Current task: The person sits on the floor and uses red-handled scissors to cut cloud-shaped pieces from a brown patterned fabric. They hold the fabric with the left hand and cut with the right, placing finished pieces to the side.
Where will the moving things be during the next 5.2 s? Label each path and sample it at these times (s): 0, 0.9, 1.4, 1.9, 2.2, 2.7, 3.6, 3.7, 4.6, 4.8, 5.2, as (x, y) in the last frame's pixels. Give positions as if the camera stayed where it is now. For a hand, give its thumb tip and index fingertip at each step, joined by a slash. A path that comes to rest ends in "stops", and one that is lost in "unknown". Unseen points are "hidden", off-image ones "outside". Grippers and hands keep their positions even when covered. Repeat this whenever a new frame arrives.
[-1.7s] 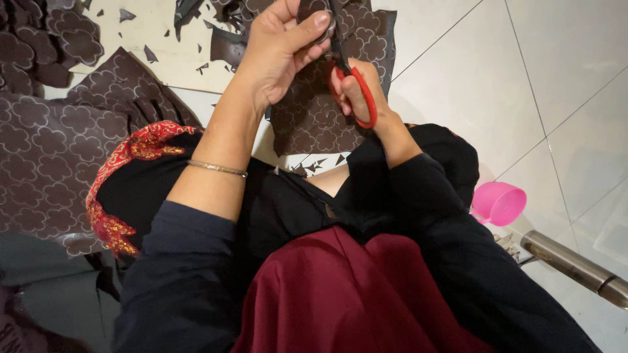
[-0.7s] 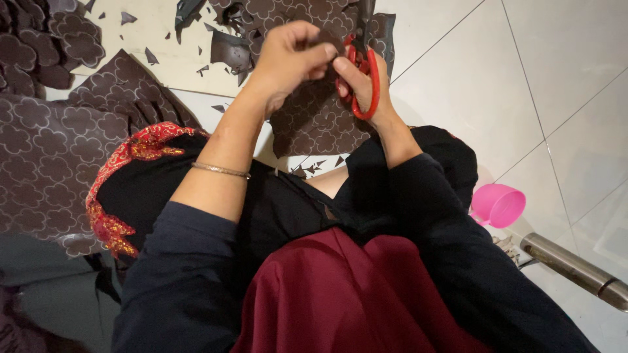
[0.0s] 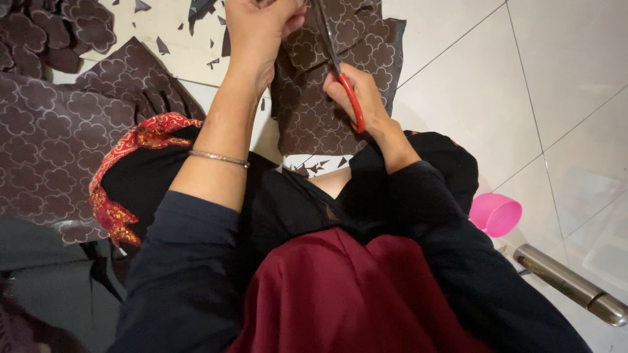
red-handled scissors: (339, 74) (344, 75) (350, 70) (349, 71) (348, 70) (348, 72) (350, 72) (350, 72) (353, 71) (353, 71) (359, 63)
small cloud-shaped fabric piece: (307, 5) hidden hidden (326, 20) (328, 26) (326, 29) (335, 33) (335, 32) (336, 36) (338, 36) (330, 32)
left hand: outside outside outside (327, 22)/(326, 14) (330, 23)/(322, 17) (332, 28)/(325, 23) (336, 30)/(326, 25) (337, 29)/(325, 23) (337, 33)/(326, 25) (335, 34)/(326, 26) (330, 31)/(324, 19)
right hand: (325, 86)/(329, 88) (331, 86)/(346, 96) (346, 78)/(338, 86) (349, 81)/(325, 77) (358, 80)/(323, 81) (363, 77)/(322, 93) (370, 76)/(336, 98) (371, 77)/(341, 98) (377, 82)/(335, 93) (378, 82)/(340, 95) (373, 66)/(340, 84)

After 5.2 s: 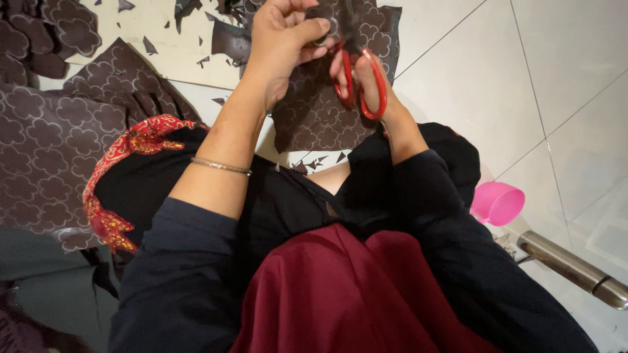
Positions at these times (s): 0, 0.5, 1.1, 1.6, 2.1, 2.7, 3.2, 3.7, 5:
red-handled scissors: (354, 54) (365, 48) (370, 46) (371, 40) (384, 30) (384, 30) (388, 30) (384, 30) (405, 27)
small cloud-shaped fabric piece: (323, 24) (331, 41) (335, 38) (336, 41) hidden hidden hidden hidden hidden
brown patterned fabric sheet: (316, 8) (316, 8) (316, 8) (316, 8) (316, 8) (316, 8) (316, 8) (318, 18) (334, 20)
left hand: (323, 22)/(316, 10) (327, 50)/(324, 28) (324, 23)/(326, 28) (330, 25)/(329, 29) unknown
right hand: (369, 57)/(336, 76) (341, 55)/(343, 54) (343, 51)/(345, 57) (345, 51)/(345, 59) (360, 36)/(355, 46) (361, 33)/(360, 42) (360, 29)/(361, 34) (360, 29)/(360, 35) (368, 31)/(384, 29)

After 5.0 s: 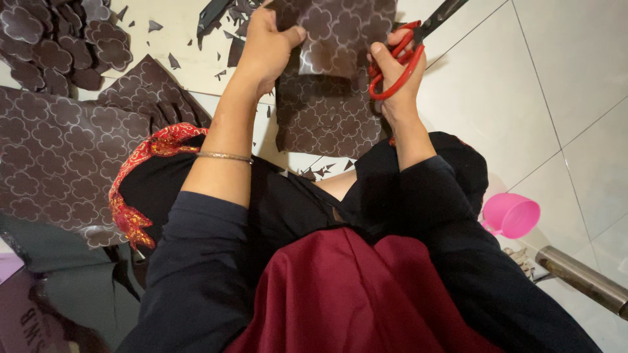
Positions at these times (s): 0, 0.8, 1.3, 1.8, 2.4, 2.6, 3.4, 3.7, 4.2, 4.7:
red-handled scissors: (412, 41) (349, 75) (336, 84) (340, 84) (345, 83) stops
brown patterned fabric sheet: (339, 34) (278, 3) (290, 10) (293, 11) (297, 10) (298, 12) (301, 13) stops
left hand: (302, 32)/(300, 17) outside outside outside (292, 13)/(283, 2) (292, 13)/(283, 2) (294, 14)/(285, 5) (295, 14)/(285, 6) (296, 15)/(287, 7) (299, 20)/(295, 0)
right hand: (376, 45)/(391, 43) (333, 85)/(337, 87) (324, 100)/(336, 99) (326, 98)/(342, 103) (331, 93)/(347, 103) (331, 94)/(351, 102) (339, 94)/(352, 105) (337, 92)/(347, 105) (338, 93)/(359, 105) (342, 90)/(351, 106)

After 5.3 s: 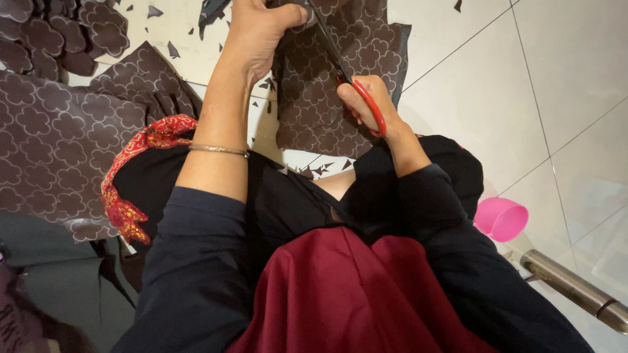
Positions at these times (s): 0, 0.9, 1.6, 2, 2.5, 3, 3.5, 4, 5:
red-handled scissors: (350, 80) (346, 82) (344, 81) (343, 79) (346, 78) (347, 75) (358, 83) (363, 75) (359, 83)
brown patterned fabric sheet: (316, 12) (317, 13) (318, 14) (320, 17) (321, 18) (324, 16) (301, 5) (316, 16) (323, 25)
left hand: (304, 15)/outside (310, 18)/outside (313, 21)/outside (317, 34)/outside (314, 35)/outside (309, 23)/outside outside (286, 17)/(282, 1) (296, 24)/outside
right hand: (340, 87)/(354, 105) (342, 84)/(353, 111) (341, 85)/(349, 112) (346, 80)/(345, 112) (345, 82)/(349, 111) (340, 79)/(338, 103) (357, 100)/(351, 109) (353, 84)/(354, 97) (356, 90)/(356, 115)

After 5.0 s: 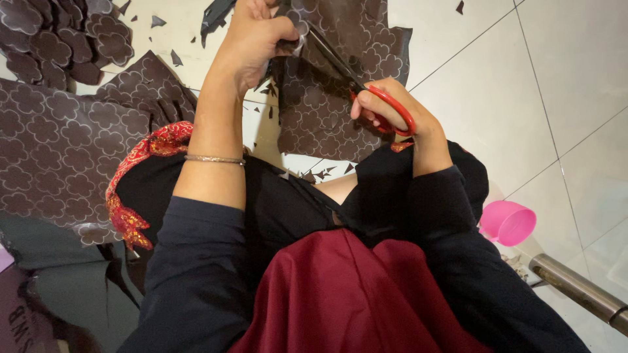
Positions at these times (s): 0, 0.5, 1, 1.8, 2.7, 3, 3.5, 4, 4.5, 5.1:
brown patterned fabric sheet: (324, 29) (328, 31) (332, 30) (340, 35) (335, 47) stops
left hand: (297, 29)/outside (301, 25)/(298, 3) (310, 21)/(303, 20) (309, 28)/(311, 5) (305, 42)/(309, 11) (305, 43)/(309, 10) (307, 47)/(312, 2) (303, 31)/(300, 24) (304, 30)/(301, 24) (303, 36)/(297, 31)
right hand: (358, 93)/(359, 118) (354, 89)/(354, 114) (347, 88)/(348, 111) (357, 94)/(363, 114) (359, 100)/(376, 112) (362, 106)/(380, 114) (367, 101)/(375, 120) (364, 98)/(365, 115) (361, 98)/(365, 114) (367, 99)/(371, 118)

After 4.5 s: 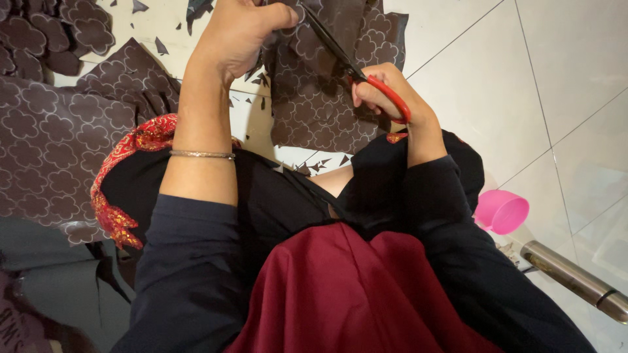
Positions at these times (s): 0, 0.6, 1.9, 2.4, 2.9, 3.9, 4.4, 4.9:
brown patterned fabric sheet: (326, 31) (327, 34) (319, 29) (317, 29) (318, 29) (317, 23) (317, 19) (309, 15)
left hand: (296, 17)/(292, 10) (295, 23)/(288, 17) (296, 15)/(294, 9) (297, 12)/(292, 2) (299, 11)/(294, 1) (299, 7)/outside outside outside
right hand: (356, 88)/(360, 104) (363, 89)/(366, 109) (351, 86)/(359, 103) (355, 85)/(360, 101) (352, 84)/(359, 102) (357, 83)/(355, 102) (352, 83)/(358, 102) (353, 76)/(352, 91)

